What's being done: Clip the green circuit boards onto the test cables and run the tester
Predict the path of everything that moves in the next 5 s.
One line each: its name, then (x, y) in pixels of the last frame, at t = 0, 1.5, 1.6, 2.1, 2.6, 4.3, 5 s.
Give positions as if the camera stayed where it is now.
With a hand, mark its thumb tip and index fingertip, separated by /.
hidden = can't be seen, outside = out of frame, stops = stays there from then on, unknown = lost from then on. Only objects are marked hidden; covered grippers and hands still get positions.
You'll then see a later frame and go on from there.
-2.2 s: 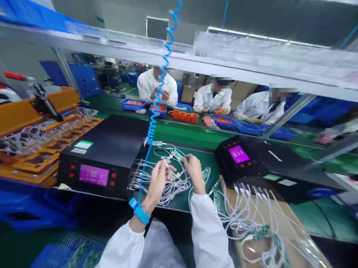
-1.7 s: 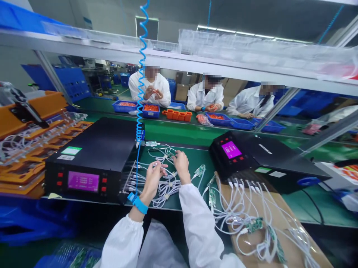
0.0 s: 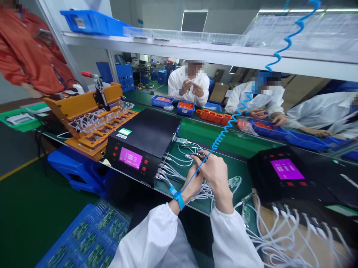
green circuit board: (200, 156) (196, 136) (192, 135) hidden hidden (217, 134) (192, 135)
white test cable: (193, 159) (189, 157) (189, 157) (191, 156) (199, 155) (199, 156) (193, 155)
left hand: (210, 168)/(207, 166) (192, 154)/(191, 158) (191, 156)/(191, 158) (191, 153)/(186, 150) (197, 148)/(198, 155) (203, 155)/(200, 161) (191, 150)/(181, 147)
right hand: (192, 155)/(197, 154) (197, 130)/(199, 131) (188, 134)/(190, 134) (193, 146)/(187, 141) (203, 150)/(197, 146) (209, 129)/(213, 134) (189, 134)/(189, 132)

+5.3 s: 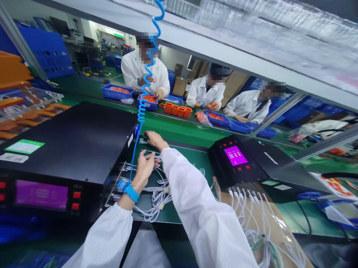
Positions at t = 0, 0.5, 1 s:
green circuit board: (143, 141) (154, 141) (172, 127)
white test cable: (154, 156) (156, 157) (163, 159)
left hand: (153, 152)/(146, 149) (148, 143)/(152, 147) (159, 156)/(162, 162)
right hand: (147, 141)/(143, 136) (159, 143)/(150, 135) (171, 128)/(173, 123)

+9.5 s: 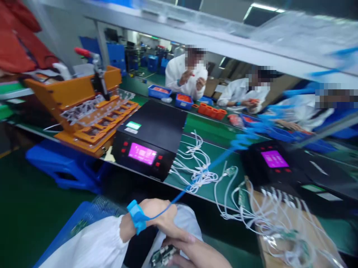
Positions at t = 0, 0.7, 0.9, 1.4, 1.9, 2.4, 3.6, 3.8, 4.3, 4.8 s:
bunch of green circuit boards: (164, 256) (249, 159) (236, 141) (202, 120) (200, 115) (204, 117) (207, 113) (209, 114) (209, 114) (211, 121)
left hand: (189, 242)/(170, 229) (262, 165)/(242, 167) (249, 145)/(238, 143) (208, 123)/(203, 118) (209, 117)/(203, 114) (212, 119)/(207, 117) (216, 115)/(206, 115) (215, 117)/(206, 116) (214, 117)/(207, 117) (213, 124)/(209, 124)
right hand: outside/(159, 248) (247, 161)/(250, 154) (242, 135)/(241, 134) (204, 128)/(206, 128) (206, 127)/(203, 128) (211, 124)/(206, 127) (211, 128)/(208, 129) (216, 132)/(213, 132) (201, 133)/(200, 134) (210, 130)/(203, 129)

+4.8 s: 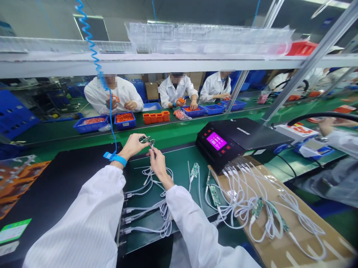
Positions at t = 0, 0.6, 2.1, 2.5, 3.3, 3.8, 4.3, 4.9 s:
bunch of green circuit boards: (147, 141) (149, 143) (151, 145) (151, 142) (151, 145) (138, 141) (140, 151) (139, 150)
white test cable: (151, 164) (151, 167) (151, 168) (153, 168) (153, 169) (149, 171) (148, 171) (151, 159)
white test cable: hidden hidden hidden hidden hidden hidden (150, 180) (151, 173)
right hand: (151, 149)/(146, 151) (153, 149)/(149, 150) (154, 148)/(149, 152) (155, 146)/(154, 147) (156, 146)/(153, 147) (143, 149)/(142, 150) (146, 161)/(145, 158) (156, 168)/(158, 166)

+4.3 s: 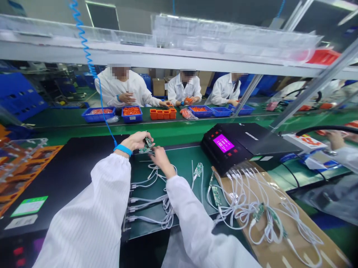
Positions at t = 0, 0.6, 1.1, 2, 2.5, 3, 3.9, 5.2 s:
bunch of green circuit boards: (147, 145) (146, 144) (149, 145) (152, 142) (155, 139) (156, 138) (159, 138) (175, 144)
white test cable: (154, 165) (158, 154) (158, 154) (158, 154) (158, 154) (158, 154) (158, 154) hidden
white test cable: (154, 174) (156, 167) (159, 165) (170, 148) (167, 151) (170, 149) (171, 149) (184, 145)
left hand: (152, 139)/(149, 135) (153, 140)/(153, 136) (157, 142)/(155, 140) (160, 143)/(155, 139) (163, 139)/(158, 137) (165, 138)/(160, 138) (168, 139)/(161, 139) (178, 145)/(178, 145)
right hand: (151, 156)/(150, 152) (162, 163)/(163, 161) (161, 163)/(161, 161) (172, 149)/(167, 146) (167, 150)/(164, 151) (169, 148)/(166, 150) (170, 147)/(165, 149) (186, 147)/(183, 144)

